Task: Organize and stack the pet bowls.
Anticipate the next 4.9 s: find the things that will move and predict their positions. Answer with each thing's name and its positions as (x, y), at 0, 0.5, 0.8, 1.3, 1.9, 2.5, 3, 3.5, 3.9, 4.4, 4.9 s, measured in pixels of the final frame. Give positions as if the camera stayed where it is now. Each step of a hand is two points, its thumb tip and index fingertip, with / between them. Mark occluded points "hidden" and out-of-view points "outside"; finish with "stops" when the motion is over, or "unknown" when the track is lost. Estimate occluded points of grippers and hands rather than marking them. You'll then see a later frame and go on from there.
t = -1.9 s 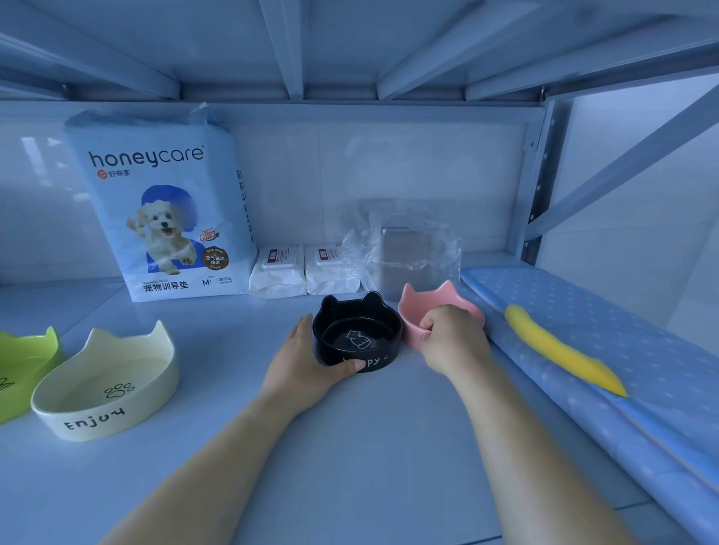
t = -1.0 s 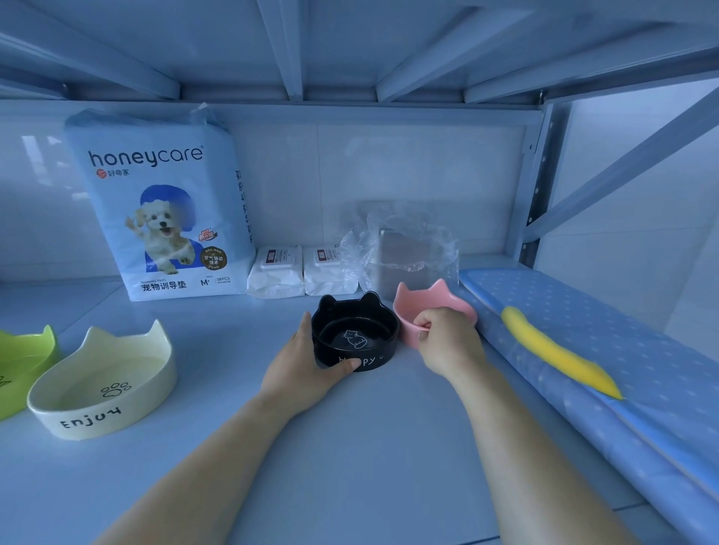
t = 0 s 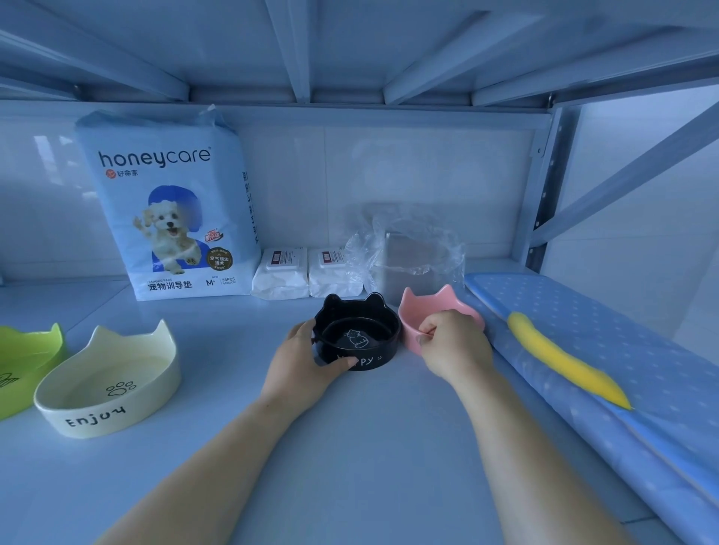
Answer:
pink cat-ear pet bowl: (438, 312) (439, 312) (439, 311) (444, 311) (425, 334) stops
green cat-ear pet bowl: (22, 367) (22, 367) (22, 367) (22, 367) (22, 367) (22, 367) (20, 370) (59, 373) (124, 358) (299, 293) (351, 300)
white cat-ear pet bowl: (109, 381) (109, 381) (109, 381) (109, 381) (109, 381) (109, 381) (111, 377) (148, 382) (198, 374) (398, 301) (436, 298)
left hand: (355, 357)/(331, 320) (356, 356)/(334, 316) (354, 356)/(360, 341) (357, 350)/(359, 329) (185, 356)/(198, 338) outside/(1, 355) outside (23, 412)/(39, 407) (86, 380)/(100, 371) (305, 312)/(318, 291) (371, 313)/(380, 297)
right hand: (431, 335)/(428, 342) (434, 342)/(425, 338) (438, 345)/(426, 335) (400, 329)/(391, 324) (343, 355)/(345, 342) (22, 422)/(46, 414) (54, 417)/(65, 414) (98, 429)/(111, 409) (172, 410)/(181, 391) (403, 339)/(391, 326) (451, 321)/(439, 314)

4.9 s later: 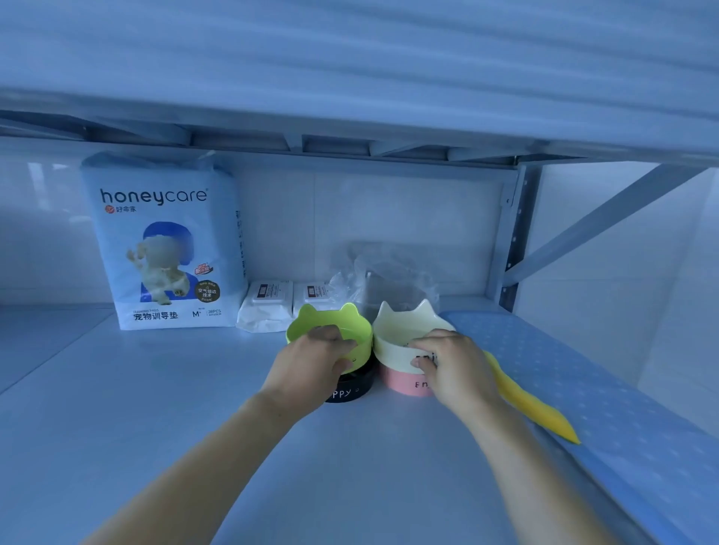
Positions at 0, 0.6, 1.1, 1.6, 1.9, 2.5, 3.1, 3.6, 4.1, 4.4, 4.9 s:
black cat-ear pet bowl: (352, 382) (352, 382) (352, 382) (333, 387) (333, 387) (333, 389) (335, 386) (336, 360) stops
green cat-ear pet bowl: (331, 336) (340, 344) (334, 345) (335, 334) (333, 342) (335, 345) (335, 343) (365, 296) (374, 291) (432, 276) (452, 287)
left hand: (349, 349)/(358, 335) (348, 361)/(342, 332) (322, 364)/(315, 336) (327, 395)/(284, 328) (325, 394)/(307, 335) (322, 383)/(297, 325) (325, 379)/(295, 316) (300, 330)/(294, 304) (309, 336)/(308, 312) (395, 355)/(403, 333) (416, 352)/(423, 337)
right hand: (423, 359)/(412, 352) (385, 343)/(380, 317) (336, 359)/(336, 351) (340, 363)/(345, 363) (337, 367)/(341, 365) (342, 367)/(336, 349) (342, 369)/(337, 351) (375, 327)/(376, 310) (384, 325)/(385, 308) (434, 310)/(437, 288) (452, 318)/(454, 295)

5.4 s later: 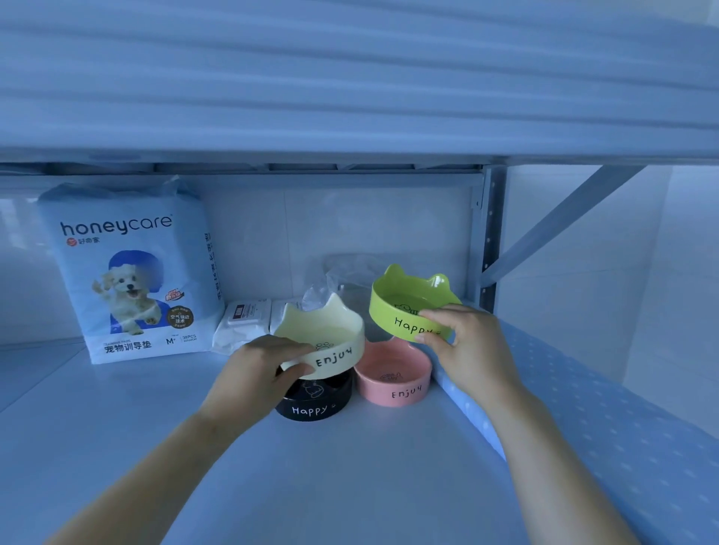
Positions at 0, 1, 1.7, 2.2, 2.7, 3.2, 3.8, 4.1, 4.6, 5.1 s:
black cat-ear pet bowl: (313, 396) (313, 396) (313, 396) (296, 382) (314, 340) (385, 347) (381, 348) (393, 349) stops
green cat-ear pet bowl: (413, 306) (275, 416) (177, 450) (182, 468) (182, 468) (182, 468) (182, 468) (182, 468) (182, 468) (216, 473)
white cat-ear pet bowl: (320, 338) hidden hidden (160, 373) (185, 370) (221, 377) (213, 379) (193, 395) (198, 408) (221, 401)
right hand: (418, 333)/(417, 309) (300, 441)/(291, 418) (229, 470)/(227, 428) (301, 411)/(296, 390) (332, 365)/(322, 356) (402, 373)/(386, 365) (375, 373)/(370, 342) (274, 399)/(268, 360) (236, 433)/(243, 421) (248, 427)/(248, 425)

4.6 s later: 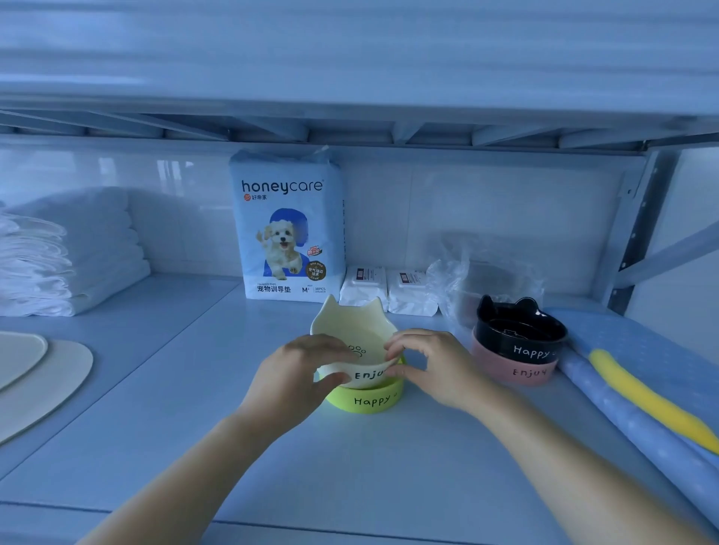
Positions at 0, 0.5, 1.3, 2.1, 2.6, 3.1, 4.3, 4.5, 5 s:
green cat-ear pet bowl: (366, 396) (379, 396) (425, 360) (429, 358) (429, 357) (427, 353) (398, 309) (420, 310) (450, 318)
white cat-ear pet bowl: (356, 343) (371, 342) (427, 315) (430, 316) (433, 316) (436, 311) (442, 345) (447, 353) (447, 353)
left hand: (347, 371)/(359, 350) (362, 391)/(333, 310) (407, 360)/(384, 304) (411, 360)/(390, 299) (412, 360)/(392, 297) (415, 364)/(391, 312) (379, 332)/(378, 321) (401, 335)/(400, 328) (433, 340)/(433, 308)
right hand: (384, 371)/(388, 362) (393, 368)/(391, 367) (428, 344)/(429, 340) (431, 359)/(430, 350) (425, 355)/(430, 350) (441, 328)/(445, 335) (439, 359)/(447, 361) (450, 338)/(454, 315) (446, 341)/(442, 322)

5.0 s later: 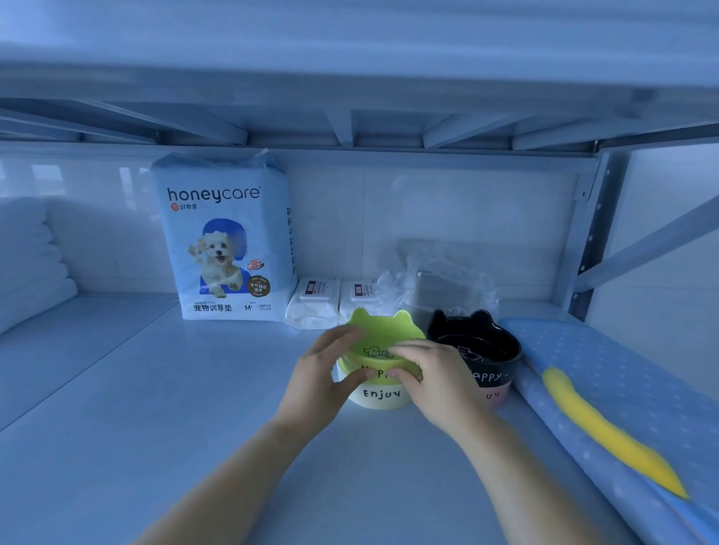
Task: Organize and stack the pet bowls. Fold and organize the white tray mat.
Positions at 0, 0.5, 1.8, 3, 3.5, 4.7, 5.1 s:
green cat-ear pet bowl: (381, 346) (380, 347) (379, 347) (415, 334) stops
white cat-ear pet bowl: (377, 393) (377, 394) (376, 396) (408, 369) stops
left hand: (372, 367)/(371, 330) (363, 370)/(360, 346) (357, 371)/(346, 344) outside outside outside outside
right hand: (387, 367)/(384, 345) (383, 367)/(381, 351) (379, 370)/(375, 347) outside outside outside outside

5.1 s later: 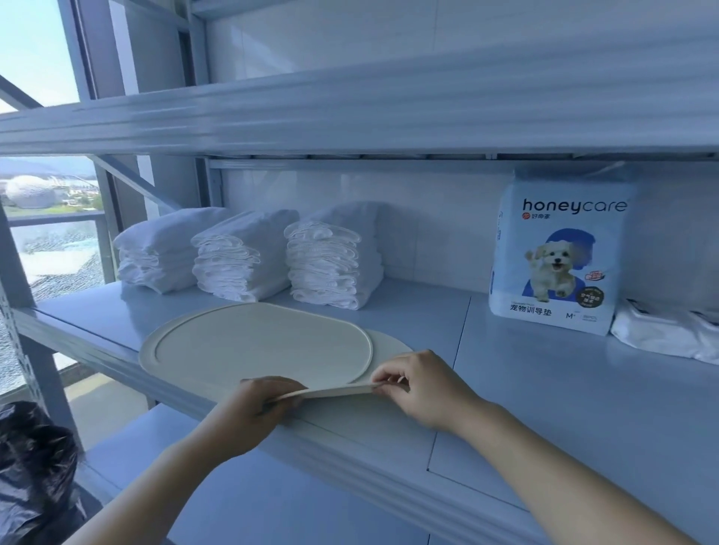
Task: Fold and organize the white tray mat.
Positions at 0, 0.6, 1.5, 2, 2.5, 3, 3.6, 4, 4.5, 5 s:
white oval tray mat: (270, 354) (436, 398) (531, 431) (503, 421) (471, 415) (454, 410) (444, 409) (436, 403) (479, 408) (557, 425)
left hand: (300, 396)/(301, 404) (501, 416)/(475, 426) (523, 475)/(515, 467) (495, 455)/(477, 457) (459, 421)/(450, 395) (438, 399)/(435, 370) (324, 370)/(311, 340) (322, 371)/(309, 323) (390, 350)/(376, 304) (567, 381)/(554, 364)
right hand: (373, 387)/(372, 390) (566, 413)/(562, 414) (566, 463)/(556, 450) (543, 465)/(546, 474) (479, 423)/(467, 394) (453, 398)/(453, 371) (378, 381)/(383, 369) (394, 388)/(392, 367) (444, 402)/(432, 380) (626, 420)/(606, 401)

